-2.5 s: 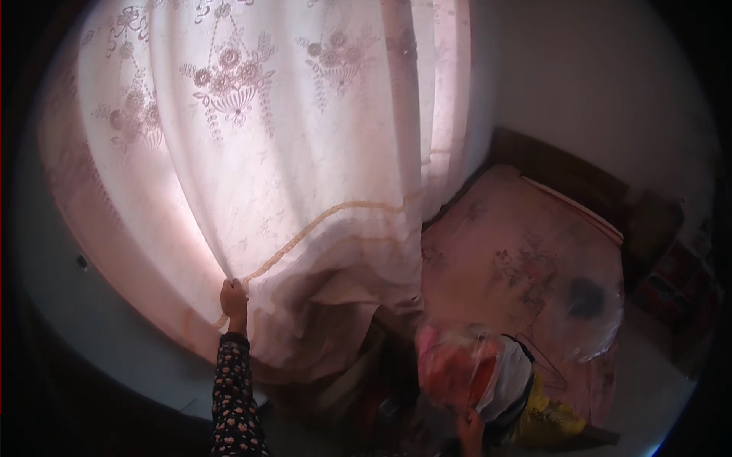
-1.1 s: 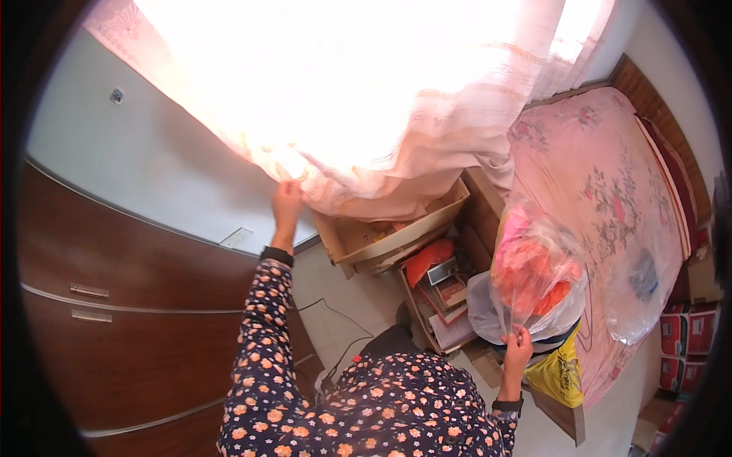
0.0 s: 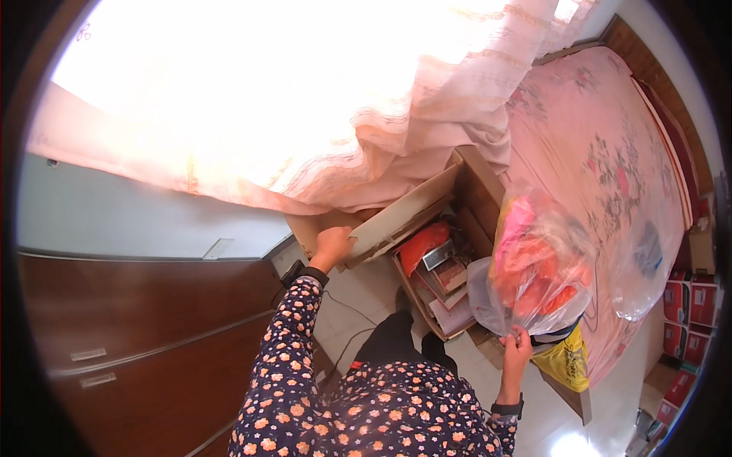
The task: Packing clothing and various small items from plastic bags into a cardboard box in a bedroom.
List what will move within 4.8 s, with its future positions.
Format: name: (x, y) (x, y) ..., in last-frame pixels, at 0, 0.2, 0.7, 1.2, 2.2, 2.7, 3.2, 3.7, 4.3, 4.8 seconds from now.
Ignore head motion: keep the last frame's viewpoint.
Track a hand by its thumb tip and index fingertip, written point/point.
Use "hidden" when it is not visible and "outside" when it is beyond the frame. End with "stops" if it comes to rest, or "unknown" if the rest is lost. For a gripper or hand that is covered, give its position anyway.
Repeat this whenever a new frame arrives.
open cardboard box with small toys: (375, 217) (371, 217) (370, 253) (379, 286) (384, 311) (386, 317) (375, 331) (365, 339) (357, 346) (356, 348)
left hand: (357, 240)/(349, 239) (356, 248)/(346, 246) (361, 304)/(351, 302) (377, 352)/(367, 350) (388, 373)/(379, 371) (383, 380)/(373, 378) (386, 396)/(378, 395) (385, 402)/(376, 403) (373, 403)/(367, 399) (370, 397)/(363, 394)
right hand: (512, 337)/(514, 329) (515, 338)/(517, 330) (521, 331)/(521, 324) (527, 328)/(526, 321) (523, 326)/(521, 320) stops

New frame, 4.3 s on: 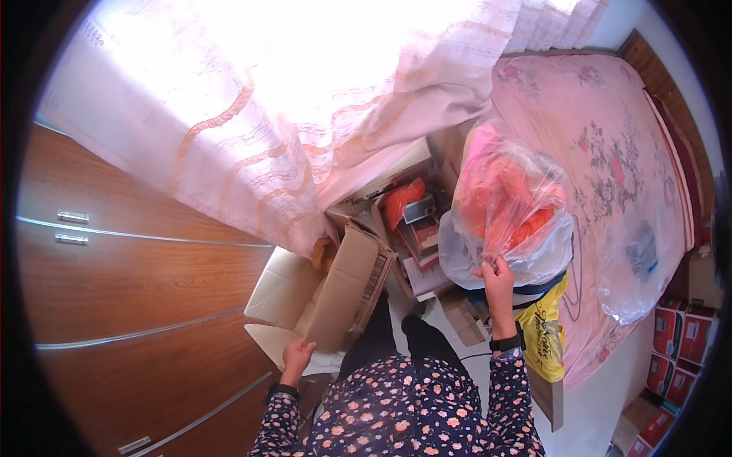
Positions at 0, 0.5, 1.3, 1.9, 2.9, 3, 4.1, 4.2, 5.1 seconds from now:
pink embroidered curtain: (292, 97) (292, 97) (292, 97) (292, 97) (292, 97) (292, 97) (303, 87) (305, 87) (313, 76)
clear plastic bag stuffed with colorful bags: (508, 192) (509, 193) (518, 193) (516, 189) (516, 193) (516, 192) (524, 178) stops
open cardboard box with small toys: (320, 291) (319, 295) (320, 292) (317, 306) (315, 282) (331, 273) stops
left hand: (317, 345)/(313, 341) (317, 340)/(311, 337) (319, 331)/(314, 327) (324, 334)/(320, 333) (340, 312)/(335, 312) (344, 310)/(338, 309) (389, 207)/(380, 196) (396, 205)/(385, 189) (314, 114)/(316, 115)
right hand: (487, 264)/(484, 257) (488, 267)/(485, 259) (522, 258)/(519, 251) (517, 256)/(515, 249) (512, 263)/(511, 255) (513, 263)/(511, 255) (519, 230)/(522, 228) (514, 226)/(517, 224) (504, 218)/(507, 218)

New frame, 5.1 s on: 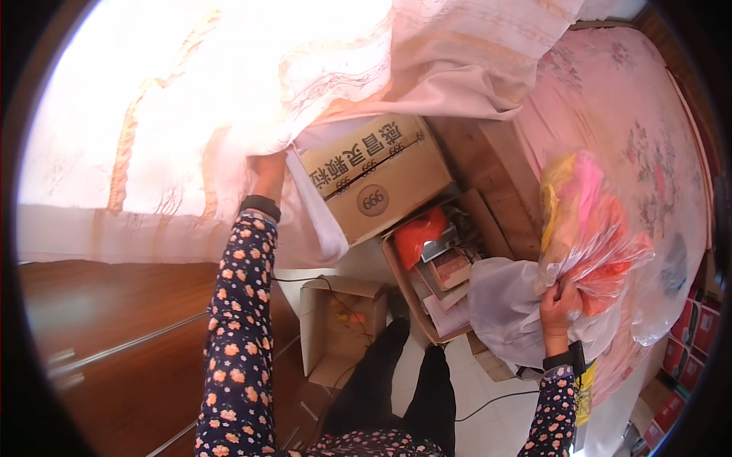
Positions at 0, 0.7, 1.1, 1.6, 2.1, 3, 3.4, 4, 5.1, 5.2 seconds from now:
pink embroidered curtain: (269, 80) (233, 94) (268, 109) (276, 114) (260, 117) (275, 134) (275, 134) (275, 134) (252, 159) (248, 161)
clear plastic bag stuffed with colorful bags: (589, 231) (587, 230) (598, 240) (601, 237) (604, 248) (602, 239) stops
cardboard box printed 999: (375, 174) (375, 174) (375, 174) (375, 174) (375, 174) (384, 193) (374, 187) (395, 208) (353, 207) (353, 207)
left hand: (282, 135)/(286, 133) (278, 150)/(271, 143) (350, 191)/(351, 193) (324, 192)/(318, 175) (294, 174)/(294, 165) (347, 197)/(345, 190) (357, 236)/(355, 227) (377, 257)/(372, 246) (305, 234)/(282, 219) (305, 233)/(282, 219)
right hand: (560, 283)/(564, 282) (559, 288)/(561, 285) (567, 306)/(578, 291) (568, 308)/(579, 296) (576, 316)/(587, 302) (574, 312)/(584, 294) (571, 309)/(584, 293) (572, 307)/(586, 293) (582, 302)/(595, 287) (584, 303)/(596, 287)

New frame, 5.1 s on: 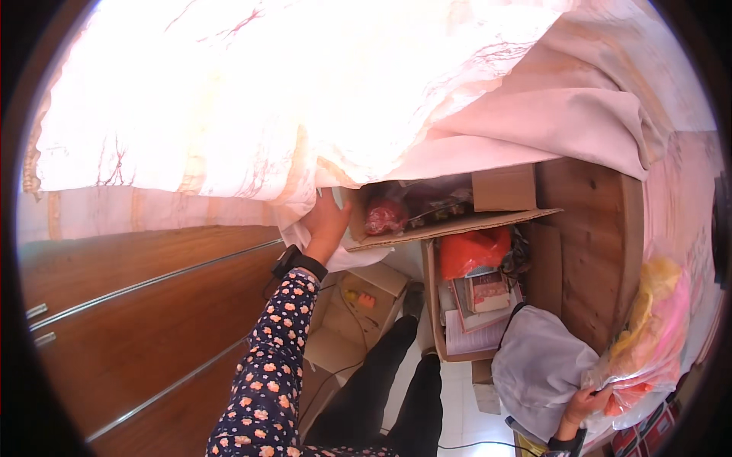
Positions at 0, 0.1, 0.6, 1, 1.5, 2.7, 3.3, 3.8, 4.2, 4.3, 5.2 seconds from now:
pink embroidered curtain: (309, 91) (303, 91) (296, 93) (297, 99) (302, 101) (301, 96) (306, 107) (310, 115) (315, 125) (319, 127) (333, 131)
left hand: (349, 204)/(324, 177) (349, 203)/(325, 177) (349, 198)/(325, 177) (350, 195)/(326, 175) (354, 205)/(340, 178) (334, 183)/(309, 162) unknown

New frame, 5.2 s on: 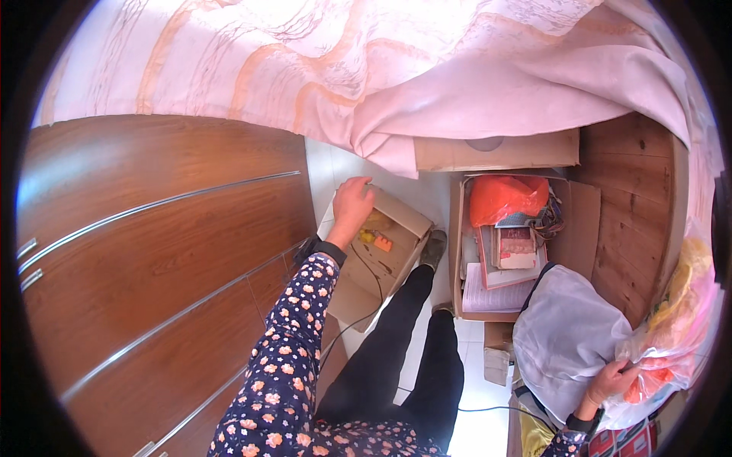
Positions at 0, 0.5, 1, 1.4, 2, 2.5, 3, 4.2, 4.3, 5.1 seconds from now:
pink embroidered curtain: (349, 57) (349, 57) (349, 57) outside hidden hidden hidden hidden hidden hidden
clear plastic bag stuffed with colorful bags: (670, 320) (672, 321) (677, 317) (670, 321) (671, 323) (674, 318) (676, 320) (674, 362) (677, 364) (683, 354)
red-orange plastic bag: (507, 198) (507, 198) (507, 198) (507, 198) (519, 198) (485, 243) (459, 334) (593, 389) (656, 400) (632, 360)
left hand: (372, 192)/(371, 180) (381, 230)/(381, 220) (390, 165)/(368, 152) (415, 169)/(401, 150) (509, 212)/(509, 176) (477, 265)/(478, 259) (455, 311)/(460, 298) (631, 389)/(651, 362) unknown
right hand: (630, 361)/(643, 357) (629, 363)/(642, 358) (627, 364)/(633, 363) (619, 361)/(634, 350) (625, 354)/(626, 354) (625, 354)/(627, 352) (627, 345)/(627, 349) (611, 412)/(624, 400) (603, 410)/(617, 397) (603, 422)/(618, 396)

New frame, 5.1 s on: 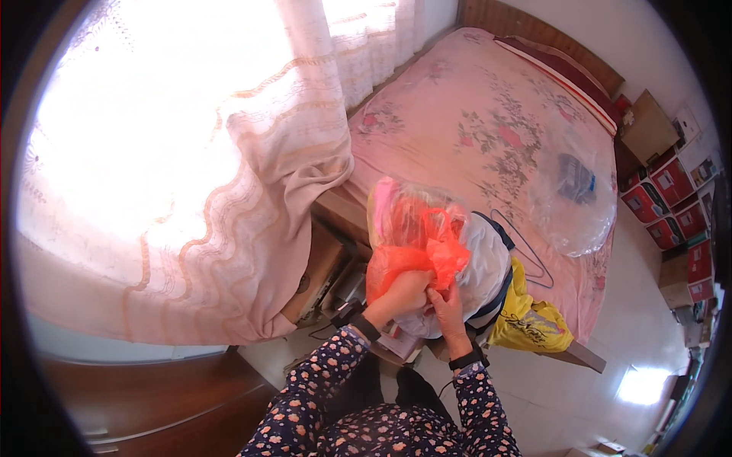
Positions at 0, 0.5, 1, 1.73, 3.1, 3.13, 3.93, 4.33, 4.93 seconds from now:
clear plastic bag stuffed with colorful bags: (414, 217) (416, 217) (415, 224) (413, 225) (413, 225) (409, 224) (413, 226) (407, 237) (395, 241)
red-orange plastic bag: (419, 260) (411, 268) (424, 273) (414, 294) (399, 305) (396, 304) (456, 291) (430, 277) (410, 244)
left hand: (431, 292)/(430, 283) (393, 267)/(390, 249) (423, 295)/(423, 290) (425, 250)/(406, 256) (412, 261)/(404, 257) (408, 259)/(403, 256) (386, 265)/(386, 266) (403, 282)/(404, 283) (428, 326)/(429, 322)
right hand: (433, 290)/(444, 272) (434, 284)/(431, 277) (422, 301)/(426, 284) (414, 317)/(414, 307) (412, 320)/(412, 309) (411, 319)/(411, 307) (481, 314)/(491, 301) (432, 288)/(435, 280) (394, 267)/(394, 259)

